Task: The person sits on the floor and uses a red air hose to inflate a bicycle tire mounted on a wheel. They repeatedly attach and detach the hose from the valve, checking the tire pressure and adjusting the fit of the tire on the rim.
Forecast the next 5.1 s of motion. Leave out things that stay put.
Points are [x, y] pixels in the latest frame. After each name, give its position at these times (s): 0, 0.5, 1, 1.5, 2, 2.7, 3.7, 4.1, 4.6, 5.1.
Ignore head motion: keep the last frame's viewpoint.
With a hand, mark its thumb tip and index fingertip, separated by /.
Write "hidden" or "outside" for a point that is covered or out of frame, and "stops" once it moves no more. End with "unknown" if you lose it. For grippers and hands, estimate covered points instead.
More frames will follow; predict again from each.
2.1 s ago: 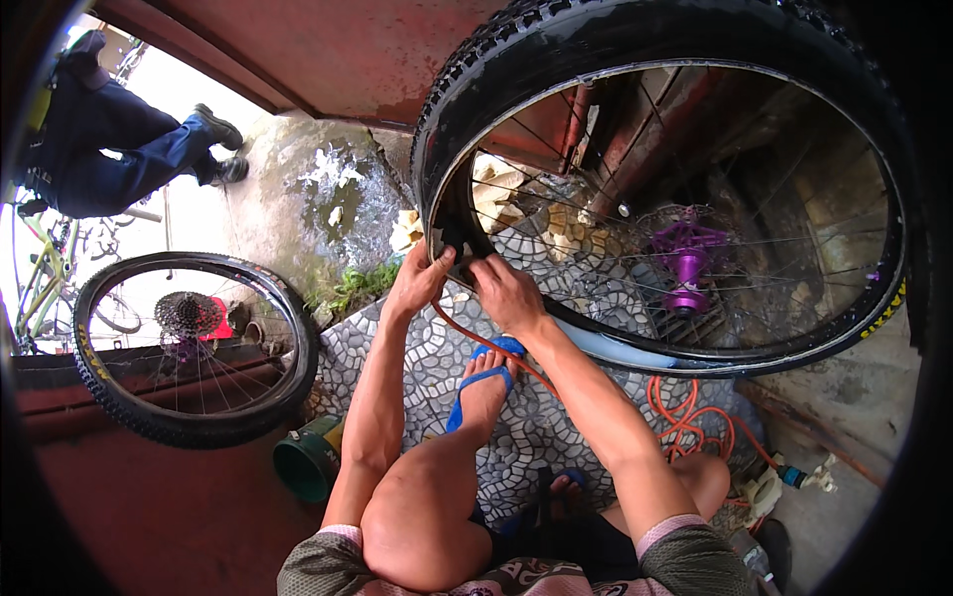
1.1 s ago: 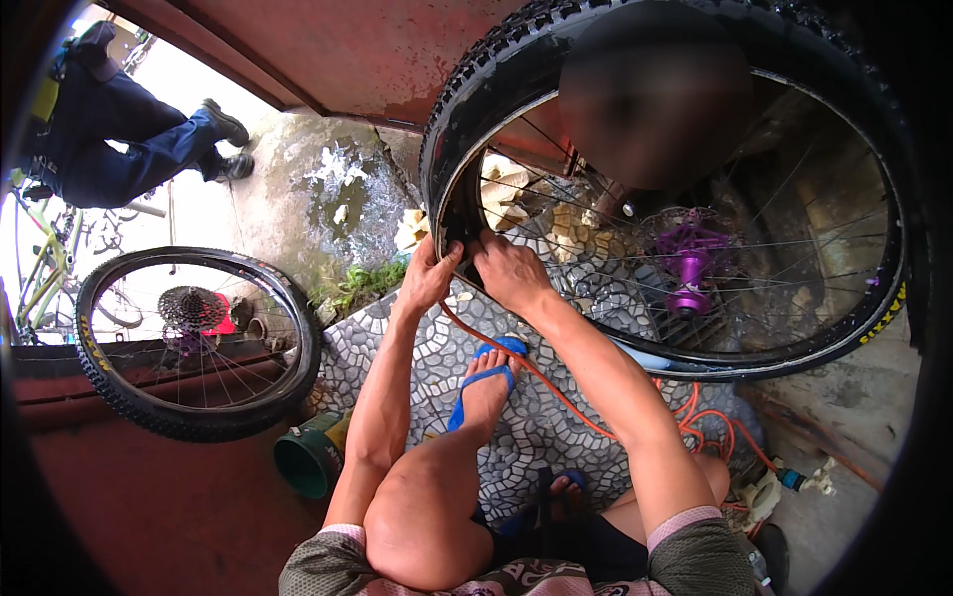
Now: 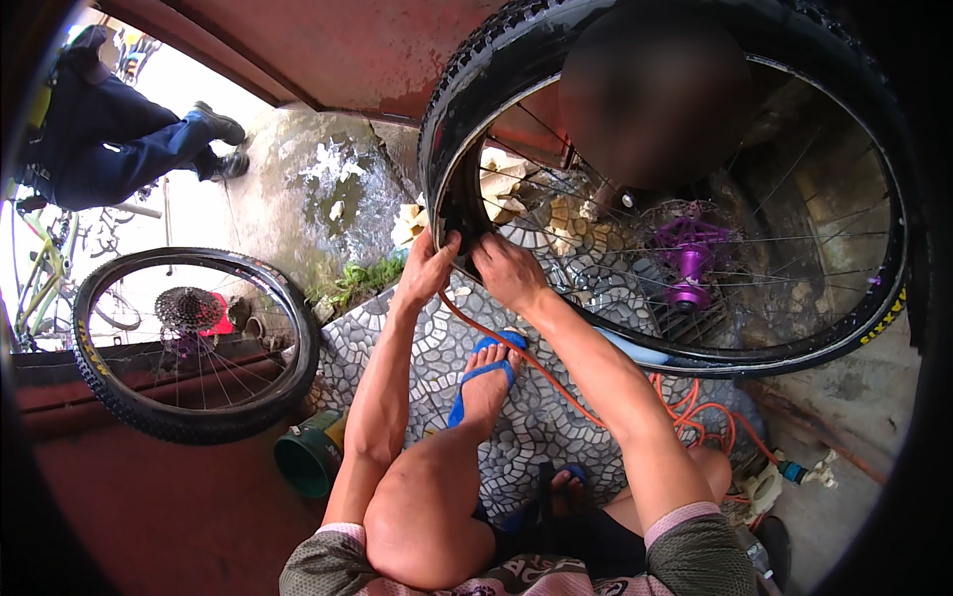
black Maxxis bicycle wheel with purple hub: [675, 198] [680, 199] [683, 199] [675, 198] [672, 197] [629, 265] [792, 367] [712, 250] [760, 383] [754, 539]
orange-red hose: [545, 374] [532, 364] [511, 353] [480, 332] [685, 414] [571, 413] [613, 435] [720, 503] [623, 487] [704, 493]
left hand: [457, 235]/[455, 239] [448, 242]/[451, 246] [438, 239]/[443, 266] [449, 245]/[448, 257] [449, 250]/[450, 241] [464, 226]/[416, 213] [497, 247]/[451, 203] [498, 276]/[502, 283] [496, 200]/[462, 199] [512, 131]/[447, 75]
right hand: [482, 261]/[479, 255] [477, 260]/[480, 252] [449, 241]/[450, 225] [480, 301]/[479, 296] [384, 265]/[382, 256] [522, 303]/[513, 277] [579, 334]/[569, 303] [521, 365]/[509, 344] [689, 287]/[690, 233] [847, 284]/[840, 243]

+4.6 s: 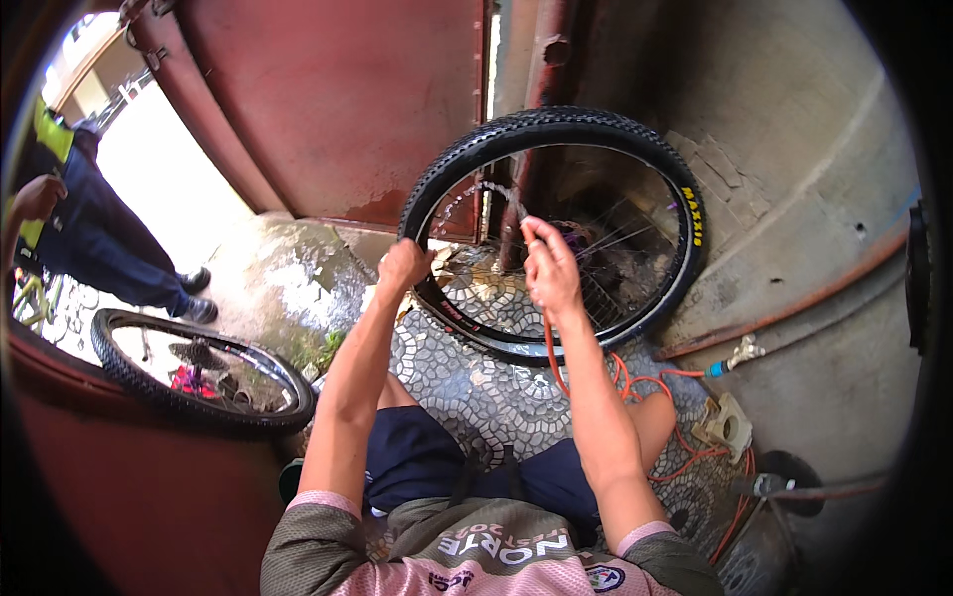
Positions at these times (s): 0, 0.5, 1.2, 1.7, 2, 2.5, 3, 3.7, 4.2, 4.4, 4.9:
orange-red hose: [557, 372] [613, 356] [625, 381] [618, 392] [620, 392] [609, 394] [618, 408] [610, 401] [517, 432] [504, 447] [497, 456]
left hand: [436, 253]/[415, 259] [442, 209]/[405, 184] [422, 307]/[397, 288] [422, 321]/[419, 318] [436, 323]/[432, 329] [428, 342]/[424, 336] [440, 328]/[443, 320] [443, 313]/[454, 330] [484, 366]/[489, 359] [492, 392]/[492, 393] [479, 377]/[472, 396]
right hand: [533, 241]/[528, 222] [611, 205]/[602, 194] [553, 363]/[550, 364] [473, 340]/[471, 338] [475, 355]/[473, 349] [435, 367]/[429, 358] [449, 364]/[444, 353] [462, 336]/[464, 323] [503, 310]/[495, 320] [524, 317]/[513, 342] [507, 335]/[489, 353]

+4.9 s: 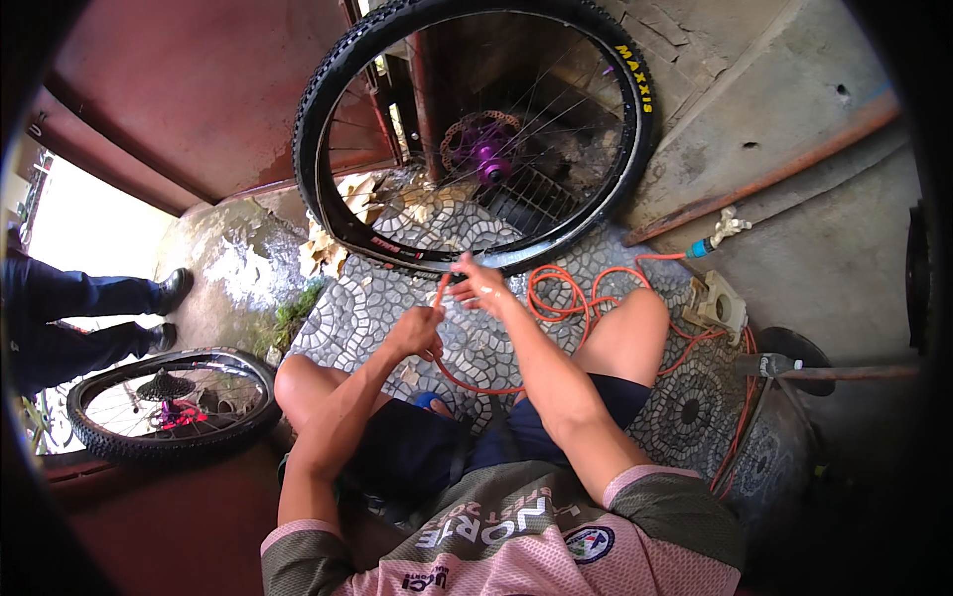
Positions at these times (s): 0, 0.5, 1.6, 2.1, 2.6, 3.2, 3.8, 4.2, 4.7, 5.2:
orange-red hose: [484, 390] [521, 332] [617, 296] [618, 291] [594, 295] [614, 300] [613, 282] [634, 272] [623, 249] [639, 248]
left hand: [441, 307]/[441, 329] [450, 309]/[446, 295] [425, 303]/[419, 290] [433, 317]/[426, 302] [436, 320]/[429, 306] [444, 316]/[437, 300] [426, 313]/[419, 298] [433, 305]/[426, 291] [429, 304]/[423, 289] [439, 276]/[436, 272]
right hand: [462, 253]/[449, 277] [539, 245]/[535, 244] [540, 255]/[543, 254] [544, 252]/[541, 253] [448, 271]/[445, 271] [518, 264]/[518, 262] [625, 183]/[626, 187] [655, 130]/[650, 133] [635, 77]/[630, 75] [624, 87]/[616, 86]

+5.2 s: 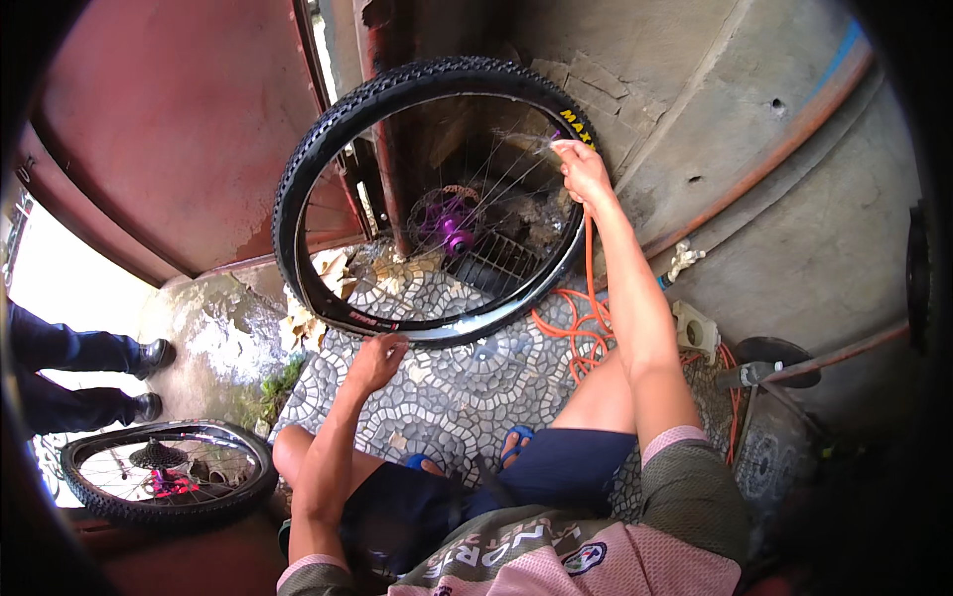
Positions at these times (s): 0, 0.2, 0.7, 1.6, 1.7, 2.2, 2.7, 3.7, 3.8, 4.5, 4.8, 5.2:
black Maxxis bicycle wheel with purple hub: [436, 203] [436, 203] [436, 203] [438, 196] [442, 193] [465, 196] [442, 202] [441, 213] [442, 207] [430, 210] [430, 210] [417, 207]
orange-red hose: [591, 295] [601, 290] [608, 290] [588, 284] [593, 285] [627, 298] [593, 308] [586, 286] [584, 278] [546, 281] [468, 329] [442, 390]
left hand: [408, 347]/[406, 343] [496, 199]/[497, 187] [519, 157]/[507, 157] [564, 119]/[542, 118] [568, 114]/[543, 119] [581, 113]/[572, 117] [451, 75]/[454, 82] [502, 99]/[501, 106] [503, 98]/[501, 105] [426, 167]/[424, 195] [389, 259]/[425, 265] [330, 319]/[352, 334]
right hand: [561, 148]/[554, 148] [566, 150]/[556, 151] [565, 162]/[555, 161] [579, 138]/[580, 130] [594, 134]/[599, 116] [605, 181]/[600, 146] [570, 151]/[571, 142] [523, 120]/[523, 123] [519, 120]/[519, 122] [458, 146]/[455, 143] [382, 215]/[377, 209] [299, 203]/[304, 207]

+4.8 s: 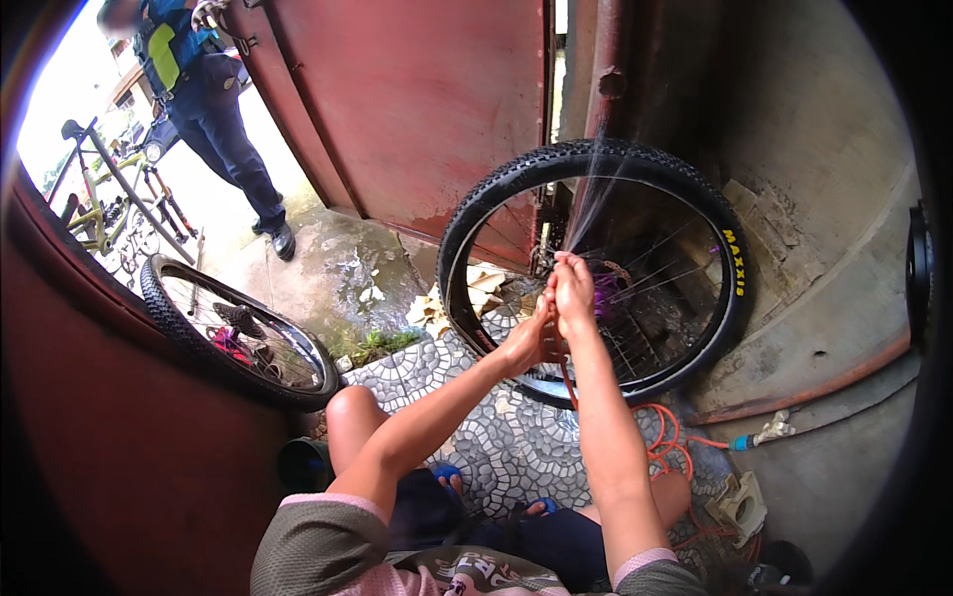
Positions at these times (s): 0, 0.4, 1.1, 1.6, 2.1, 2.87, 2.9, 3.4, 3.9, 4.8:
black Maxxis bicycle wheel with purple hub: [596, 276] [586, 269] [584, 274] [567, 280] [569, 277] [576, 276] [579, 275] [583, 279] [590, 279] [598, 272]
orange-red hose: [570, 390] [517, 427] [493, 415] [500, 429] [510, 422] [500, 397] [502, 396] [613, 436] [603, 424] [620, 419]
left hand: [542, 299]/[567, 320] [466, 319]/[476, 341] [467, 315]/[456, 320] [478, 327]/[468, 333] [470, 327]/[467, 336] [464, 315]/[459, 330] [463, 313]/[457, 330] [467, 303]/[443, 307] [464, 305]/[450, 296] [471, 304]/[451, 294]
right hand: [555, 260]/[553, 254] [492, 214]/[494, 220] [457, 261]/[461, 276] [458, 274]/[457, 288] [455, 273]/[453, 291] [459, 308]/[454, 310] [461, 315]/[457, 314] [496, 369]/[498, 369] [480, 329]/[480, 327] [505, 362]/[503, 356]

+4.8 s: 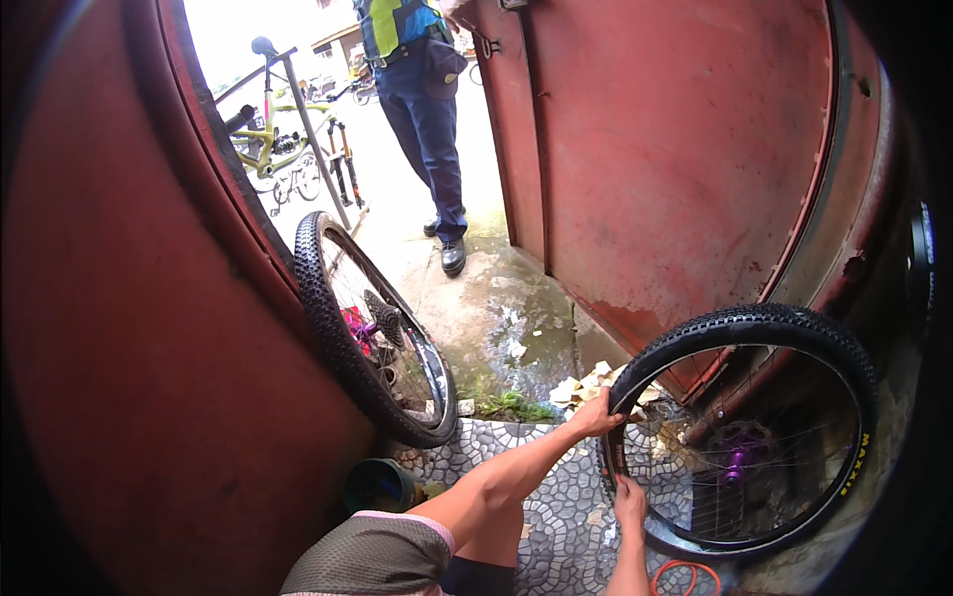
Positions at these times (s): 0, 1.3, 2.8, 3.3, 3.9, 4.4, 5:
orange-red hose: [682, 574] [672, 577] outside [671, 588] [671, 587] [694, 554] [695, 558]
left hand: [616, 417]/[600, 398] [599, 422]/[591, 396] [586, 420]/[592, 390] [590, 416]/[588, 388] [591, 421]/[605, 387] [590, 425]/[595, 377] [590, 413]/[600, 365]
right hand: [616, 484]/[615, 476] [599, 489]/[598, 487] [618, 528]/[622, 526] [608, 436]/[615, 425] [601, 443]/[604, 431] [622, 396]/[619, 404] [614, 405]/[610, 408]

